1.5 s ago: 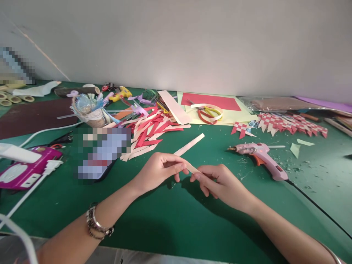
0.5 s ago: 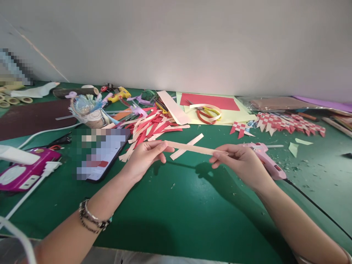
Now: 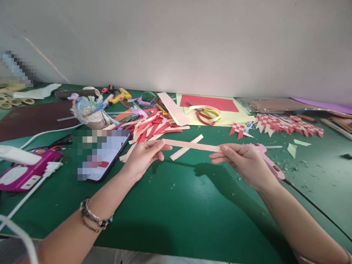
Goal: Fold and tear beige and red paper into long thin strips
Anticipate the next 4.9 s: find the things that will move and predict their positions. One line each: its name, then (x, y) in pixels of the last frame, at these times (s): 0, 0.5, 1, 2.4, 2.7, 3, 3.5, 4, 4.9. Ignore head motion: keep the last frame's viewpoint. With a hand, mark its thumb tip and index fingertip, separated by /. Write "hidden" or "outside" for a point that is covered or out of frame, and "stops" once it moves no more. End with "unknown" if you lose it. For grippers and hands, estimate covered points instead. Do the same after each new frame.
beige paper strip: (191, 145) (192, 145) (180, 147) (178, 114) stops
beige paper strip: (207, 108) (207, 108) (207, 108) (203, 107) (206, 104) (240, 79) (198, 148) (192, 161) (181, 168)
left hand: (166, 142)/(169, 145) (168, 142)/(170, 146) (152, 136)/(152, 134) (178, 166)/(178, 174) (179, 171)/(178, 179) (181, 176)/(177, 184) (195, 198)/(192, 159) (177, 153)/(178, 151) (178, 156)/(186, 149)
right hand: (221, 146)/(215, 150) (219, 148)/(221, 160) (209, 144)/(210, 156) (210, 111)/(212, 109) (210, 101)/(212, 100) (212, 87)/(217, 85) (186, 148)/(199, 157) (190, 161)/(189, 166) (192, 170)/(199, 174)

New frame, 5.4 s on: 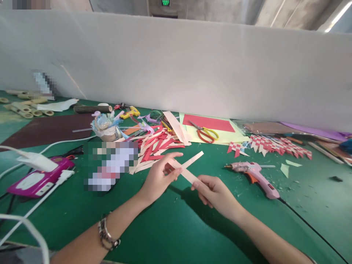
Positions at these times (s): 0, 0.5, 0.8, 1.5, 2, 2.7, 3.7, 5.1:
beige paper strip: (188, 175) (189, 178) (189, 177) (191, 177) (191, 169) (193, 161) (196, 167) (202, 155)
left hand: (183, 168)/(182, 156) (185, 172)/(185, 156) (185, 171)/(184, 153) (182, 170)/(183, 176) (174, 160)/(176, 165) (172, 154)/(173, 162) (128, 147)/(134, 141) (169, 178)/(164, 192)
right hand: (193, 181)/(193, 193) (193, 182)/(192, 192) (195, 182)/(194, 194) (197, 186)/(198, 194) (208, 176)/(210, 185) (218, 162)/(216, 170) (215, 171)/(219, 185) (216, 147)/(222, 155)

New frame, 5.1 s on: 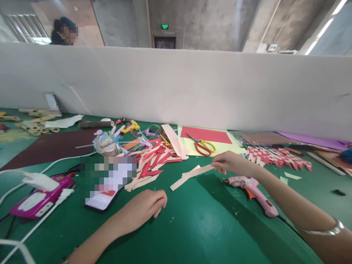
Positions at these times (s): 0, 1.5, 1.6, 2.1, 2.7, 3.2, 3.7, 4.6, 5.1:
beige paper strip: (198, 172) (189, 159) stops
red paper sheet: (206, 135) (206, 135) (204, 134) (207, 122) (228, 143) (230, 210) (181, 236) (188, 250) (191, 201)
left hand: (165, 198)/(161, 213) (176, 188)/(184, 186) (175, 189)/(184, 183) (179, 190)/(184, 177) (167, 170)/(168, 146) (187, 206)/(200, 202) (184, 207)/(167, 222) (151, 211)/(145, 221) (149, 213)/(160, 214)
right hand: (211, 164)/(218, 172) (219, 134)/(221, 133) (220, 134)/(222, 134) (223, 113)/(224, 114) (270, 121)/(263, 120) (270, 170)/(266, 169) (261, 181)/(248, 158) (236, 210)/(247, 224) (244, 224)/(239, 212)

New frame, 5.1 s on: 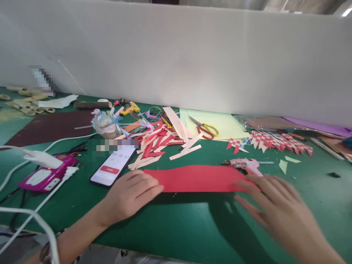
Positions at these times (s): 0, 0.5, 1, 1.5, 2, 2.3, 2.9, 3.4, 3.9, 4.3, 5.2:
red paper sheet: (194, 179) (190, 133) (198, 189) (190, 197) (176, 202) (179, 199) (175, 186) (173, 187) (169, 193) (174, 195) (195, 200)
right hand: (244, 199)/(240, 189) (211, 182)/(208, 188) (208, 219)/(213, 232) (204, 206)/(200, 210) (206, 202)/(194, 203) (207, 169)/(202, 158) (203, 129)/(206, 139) (203, 131)/(207, 141) (201, 131)/(205, 141) (202, 128)/(207, 139) (202, 130)/(201, 141)

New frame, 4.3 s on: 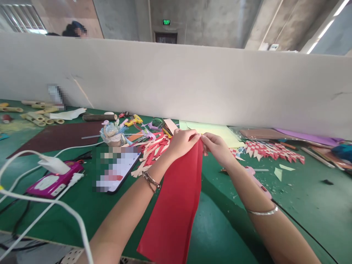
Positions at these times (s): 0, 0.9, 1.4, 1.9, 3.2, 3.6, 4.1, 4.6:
red paper sheet: (176, 198) (196, 204) (197, 206) (194, 205) (194, 192) (194, 196) (193, 194) (187, 189)
left hand: (200, 134)/(196, 143) (197, 136)/(195, 143) (199, 137)/(193, 146) (194, 136)/(190, 144) (133, 150)/(131, 157) (174, 132)/(174, 126) (190, 131)/(184, 139) (185, 127)/(181, 132)
right hand: (200, 135)/(205, 145) (200, 137)/(200, 147) (197, 141)/(200, 150) (197, 139)/(199, 152) (199, 142)/(199, 153) (194, 146)/(198, 157) (195, 143)/(199, 155) (193, 143)/(199, 158)

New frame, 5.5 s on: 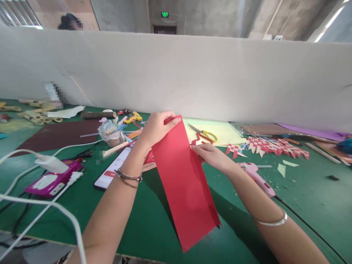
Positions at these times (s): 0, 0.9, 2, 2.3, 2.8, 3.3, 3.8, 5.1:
red paper sheet: (184, 182) (179, 166) (162, 146) (161, 147) (163, 149) (155, 142) (156, 143) (149, 136)
thin red paper strip: (205, 180) (197, 150) (197, 150) (196, 153) (197, 154) (200, 159) (193, 151) (197, 152)
left hand: (178, 119)/(172, 127) (168, 112)/(163, 121) (136, 100)/(133, 110) (137, 100)/(134, 109) (136, 100)/(133, 109) (125, 98)/(122, 107) (125, 98)/(122, 108) (115, 96)/(114, 105)
right hand: (190, 146)/(196, 159) (190, 148)/(197, 161) (191, 148)/(201, 160) (189, 144)/(196, 162) (187, 150)/(197, 163) (190, 145)/(198, 162) (187, 153)/(193, 166) (194, 152)/(199, 163)

